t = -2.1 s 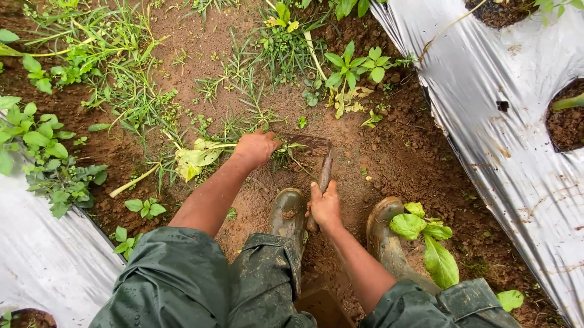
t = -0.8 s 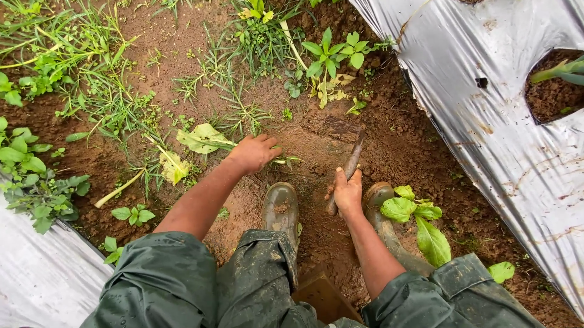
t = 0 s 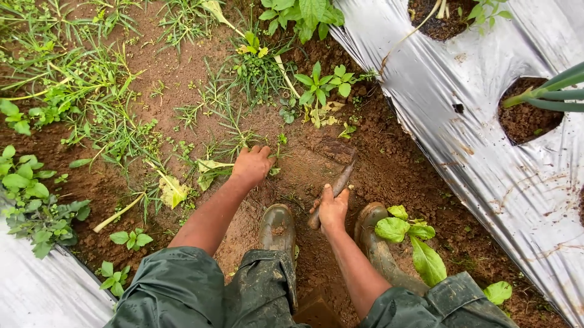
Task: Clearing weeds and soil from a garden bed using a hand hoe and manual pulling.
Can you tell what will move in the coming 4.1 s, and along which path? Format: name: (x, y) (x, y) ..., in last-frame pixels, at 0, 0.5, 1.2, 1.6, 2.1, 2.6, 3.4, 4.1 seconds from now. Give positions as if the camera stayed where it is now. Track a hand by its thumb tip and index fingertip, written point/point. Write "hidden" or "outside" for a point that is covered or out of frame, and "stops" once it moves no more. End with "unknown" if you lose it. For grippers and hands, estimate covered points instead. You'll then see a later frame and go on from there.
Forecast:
hand hoe with wooden handle: (345, 173) (325, 158) (288, 143) (284, 145) (280, 145) (282, 140) (283, 142) (278, 157)
bunch of weeds with a wilted leaf: (245, 168) (238, 174) (167, 232) (113, 256) (279, 257) (241, 209) (124, 210) (199, 216)
left hand: (261, 165)/(269, 163) (256, 173)/(265, 172) (189, 221)/(205, 210) (156, 248)/(179, 227) (288, 262)/(297, 258) (254, 195)/(258, 173) (164, 212)/(177, 205) (226, 210)/(233, 206)
right hand: (329, 187)/(331, 190) (306, 170)/(312, 174) (280, 158)/(289, 157) (274, 160)/(280, 160) (272, 162)/(278, 161) (273, 156)/(279, 157) (277, 158)/(282, 162) (270, 176)/(276, 179)

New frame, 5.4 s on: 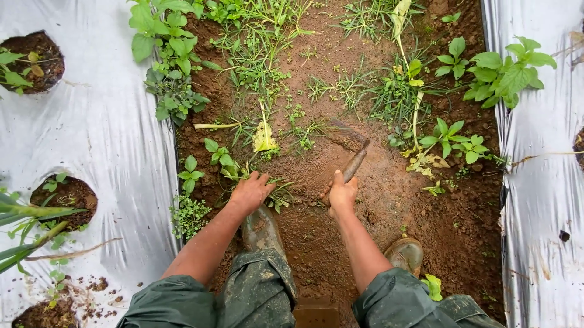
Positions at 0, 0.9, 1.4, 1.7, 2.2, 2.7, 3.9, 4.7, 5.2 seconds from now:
hand hoe with wooden handle: (356, 159) (347, 167) (352, 159) (334, 158) (326, 157) (313, 169) (323, 191) (314, 178) (293, 162)
bunch of weeds with a wilted leaf: (260, 190) (261, 187) (260, 188) (258, 187) (256, 191) (257, 190) (268, 198) (269, 211) (258, 206)
yellow wilted leaf: (264, 138) (264, 138) (264, 138) (264, 138) (264, 138) (251, 162) (267, 172) (293, 186) (297, 177)
left hand: (262, 193)/(271, 187) (262, 192)/(274, 186) (261, 190)/(274, 186) (262, 191)/(273, 185) (260, 191)/(270, 187) (262, 192)/(271, 187) (270, 205)/(286, 203) (280, 221)/(296, 216) (276, 212)/(279, 202)
right hand: (340, 172)/(341, 177) (330, 182)/(334, 186) (336, 170)/(337, 174) (322, 177)/(326, 181) (312, 169)/(314, 172) (303, 194)/(308, 195) (322, 219)/(327, 219) (322, 203)/(325, 198) (289, 187)/(293, 187)

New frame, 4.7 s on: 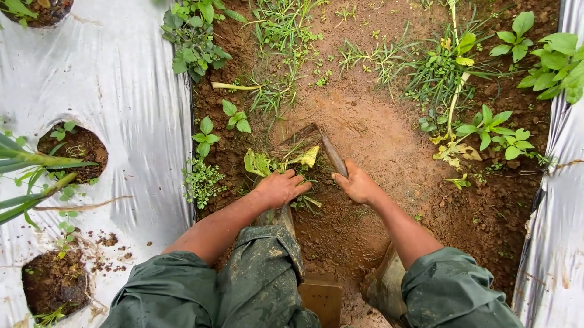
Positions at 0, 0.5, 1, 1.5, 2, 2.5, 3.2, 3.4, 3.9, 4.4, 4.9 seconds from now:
hand hoe with wooden handle: (330, 149) (310, 130) (308, 139) (347, 140) (367, 144) (400, 161) (408, 174) (405, 176) (404, 182) (404, 182) (398, 177)
bunch of weeds with a wilted leaf: (279, 179) (268, 173) (266, 172) (269, 173) (273, 167) (295, 166) (292, 142) (320, 144) (311, 163) (316, 166) (270, 141)
yellow wilted leaf: (308, 156) (315, 146) (315, 146) (315, 146) (315, 146) (315, 146) (324, 134) hidden hidden hidden hidden
left hand: (289, 190)/(306, 187) (285, 181)/(290, 171) (280, 179)/(286, 170) (278, 181)/(289, 172) (277, 170)/(280, 160) (293, 170)/(325, 170) (307, 152)/(312, 153) (332, 151)/(352, 146) (312, 191)/(340, 176) (314, 180)/(340, 188) (275, 150)/(290, 140)
right hand: (335, 177)/(339, 172) (303, 156)/(307, 157) (309, 167)/(313, 166) (348, 168)/(352, 166) (366, 180)/(371, 170) (372, 183)/(379, 186) (386, 186)/(388, 190) (383, 191)/(385, 194) (383, 196)/(385, 198) (382, 196)/(385, 199) (374, 189)/(379, 190)

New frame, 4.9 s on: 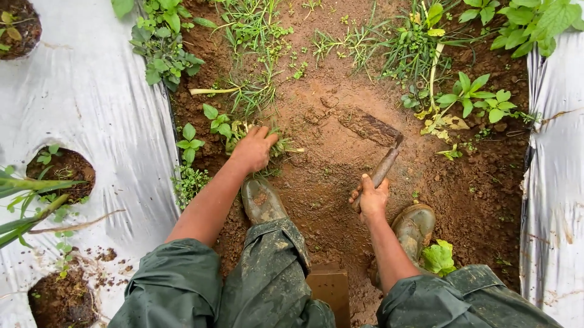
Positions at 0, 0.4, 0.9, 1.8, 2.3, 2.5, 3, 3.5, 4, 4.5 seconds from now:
hand hoe with wooden handle: (388, 160) (384, 157) (358, 109) (309, 96) (311, 112) (301, 105) (290, 99) (294, 112) (304, 121) (303, 134)
bunch of weeds with a wilted leaf: (257, 143) (253, 130) (252, 144) (248, 141) (247, 143) (247, 142) (245, 143) (244, 145) (247, 144) (254, 141)
pale cut stalk: (213, 91) (213, 91) (213, 91) (213, 91) (213, 91) (213, 91) (212, 92) (214, 97) (226, 87) (229, 93)
left hand: (263, 152)/(277, 140) (253, 132)/(261, 125) (262, 139)/(272, 128) (250, 143)/(260, 128) (250, 141)/(258, 129) (249, 143)/(257, 130) (247, 144)/(257, 130) (248, 144)/(256, 131) (250, 144)/(256, 134) (247, 146)/(275, 132)
right hand: (366, 176)/(371, 176) (360, 172)/(366, 171) (336, 121)/(340, 123) (293, 118)/(299, 119) (298, 137)/(304, 137) (285, 125)/(291, 126) (280, 125)/(288, 125) (285, 136)/(292, 137) (289, 146)/(297, 147) (293, 160)/(299, 159)

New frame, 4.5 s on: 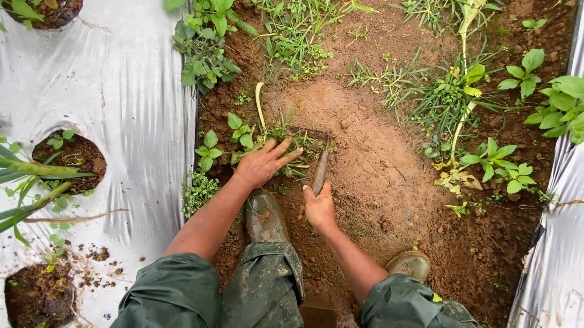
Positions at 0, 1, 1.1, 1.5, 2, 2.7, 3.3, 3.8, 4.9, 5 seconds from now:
hand hoe with wooden handle: (323, 161) (397, 176) (411, 181) (420, 202) (417, 201) (389, 186) (384, 185) (383, 185) (370, 175) (365, 173)
bunch of weeds with a wilted leaf: (272, 157) (270, 135) (275, 133) (293, 160) (282, 162) (292, 174) (262, 142) (269, 99) (279, 169) (277, 170)
pale cut stalk: (259, 106) (261, 99) (264, 99) (284, 126) hidden hidden hidden hidden hidden hidden
left hand: (264, 161)/(295, 152) (266, 142)/(273, 133) (272, 143)/(276, 134) (293, 172)/(318, 153) (281, 165)/(288, 159) (295, 178)/(318, 172) (269, 145)/(273, 143) (274, 107)/(283, 95) (287, 174)/(287, 172) (283, 173)/(284, 172)
right hand: (308, 186)/(313, 185) (370, 191)/(373, 192) (380, 193)/(383, 195) (392, 207)/(395, 211) (389, 206)/(392, 208) (364, 202)/(366, 203) (359, 200)/(362, 201) (358, 199)/(363, 202) (346, 193)/(350, 195) (341, 191)/(346, 193)

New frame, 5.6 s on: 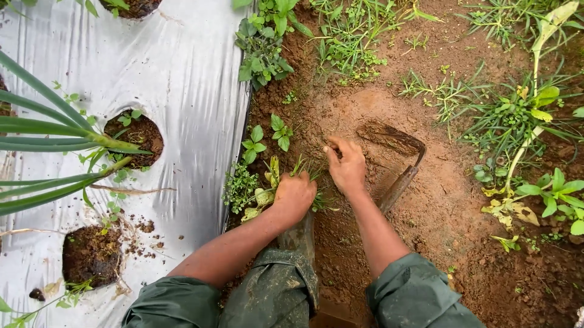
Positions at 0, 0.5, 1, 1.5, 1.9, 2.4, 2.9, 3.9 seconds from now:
bunch of weeds with a wilted leaf: (287, 188) (274, 205) (244, 200) (173, 173) (173, 170) (175, 170) (177, 171) (183, 180)
broad-leaved green seedling: (253, 144) (253, 144) (253, 144) (254, 149) (274, 100) (250, 153) hidden hidden
bushy tiny-leaved weed: (240, 187) (240, 187) (240, 187) (240, 187) (240, 187) (240, 187) (245, 182) (259, 159)
left hand: (303, 191)/(303, 190) (296, 206)/(295, 205) (260, 192)/(263, 190) (186, 167)/(184, 164) (189, 164)/(184, 161) (190, 161)/(186, 160) (192, 164)/(189, 161) (198, 180)/(192, 166)
right hand: (327, 149)/(328, 139) (301, 138)/(296, 140) (271, 136)/(270, 134) (257, 149)/(255, 143) (272, 104)/(272, 98) (265, 148)/(253, 147) (254, 197)/(253, 184) (269, 179)/(262, 164)

